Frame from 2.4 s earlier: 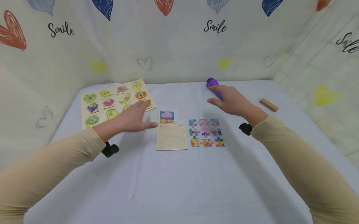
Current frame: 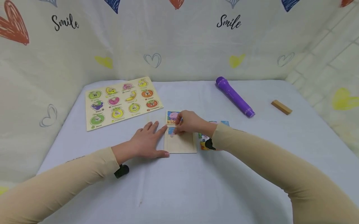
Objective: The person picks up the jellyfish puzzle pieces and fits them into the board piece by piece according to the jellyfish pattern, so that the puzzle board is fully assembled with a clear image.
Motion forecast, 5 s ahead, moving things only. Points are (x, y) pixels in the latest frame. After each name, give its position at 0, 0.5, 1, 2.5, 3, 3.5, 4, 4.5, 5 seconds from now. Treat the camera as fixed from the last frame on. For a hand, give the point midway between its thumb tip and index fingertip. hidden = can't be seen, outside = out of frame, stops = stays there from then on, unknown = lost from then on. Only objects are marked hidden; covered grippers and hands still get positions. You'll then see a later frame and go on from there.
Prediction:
right hand: (180, 129) (181, 133) (200, 120) (184, 130) (184, 130) (182, 130) (190, 125) (233, 124) (230, 124)

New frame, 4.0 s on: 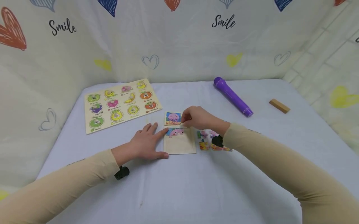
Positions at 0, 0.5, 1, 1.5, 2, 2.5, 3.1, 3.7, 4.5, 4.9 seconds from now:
blue corner puzzle piece: (224, 124) (225, 124) (224, 123) (195, 127) (188, 131) stops
green seaweed and pink puzzle piece: (202, 134) (202, 134) (202, 134) (202, 134) (202, 134) (202, 134) (202, 134) (201, 134) (177, 137) (171, 138)
right hand: (189, 125) (231, 124) (228, 124) (201, 126) (192, 130) (191, 131) (190, 130) (207, 133) (185, 134) (176, 137)

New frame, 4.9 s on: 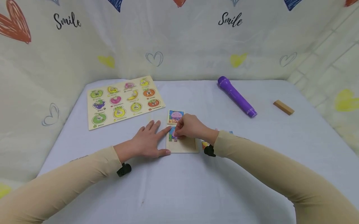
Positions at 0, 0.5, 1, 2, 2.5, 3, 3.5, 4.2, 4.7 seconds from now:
pink tentacles puzzle piece: hidden hidden hidden (218, 134) (216, 132) (198, 134) (183, 138) stops
right hand: (179, 136) (180, 136) (180, 136) (221, 134) (221, 133) (204, 131) (188, 136) stops

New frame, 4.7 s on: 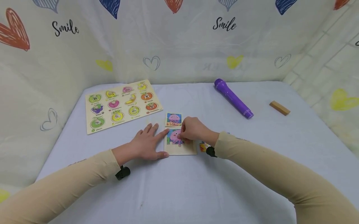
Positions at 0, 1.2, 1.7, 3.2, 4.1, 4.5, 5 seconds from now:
pink and blue edge puzzle piece: hidden (226, 136) (226, 134) (188, 140) stops
right hand: (185, 138) (232, 136) (232, 134) (192, 138) (193, 138) (197, 138) (209, 145)

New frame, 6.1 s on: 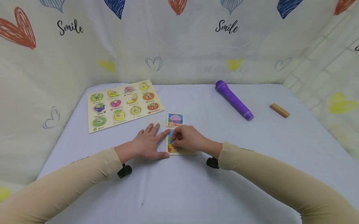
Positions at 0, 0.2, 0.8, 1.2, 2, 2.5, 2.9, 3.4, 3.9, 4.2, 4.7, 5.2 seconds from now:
orange and pink edge puzzle piece: (217, 148) (217, 148) (217, 148) (217, 148) (217, 148) (217, 148) (217, 148) (217, 148) (217, 148) (218, 148) (215, 148) (182, 148)

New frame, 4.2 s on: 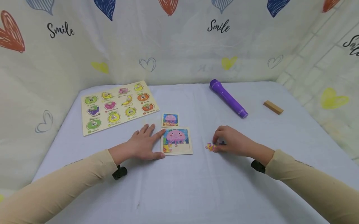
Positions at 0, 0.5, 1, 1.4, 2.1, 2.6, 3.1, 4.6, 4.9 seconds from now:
orange and pink edge puzzle piece: (212, 147) (209, 147) (176, 148) stops
right hand: (219, 148) (216, 147) (183, 146) (180, 147) (179, 147) (178, 148) (184, 151) (227, 147) (223, 144)

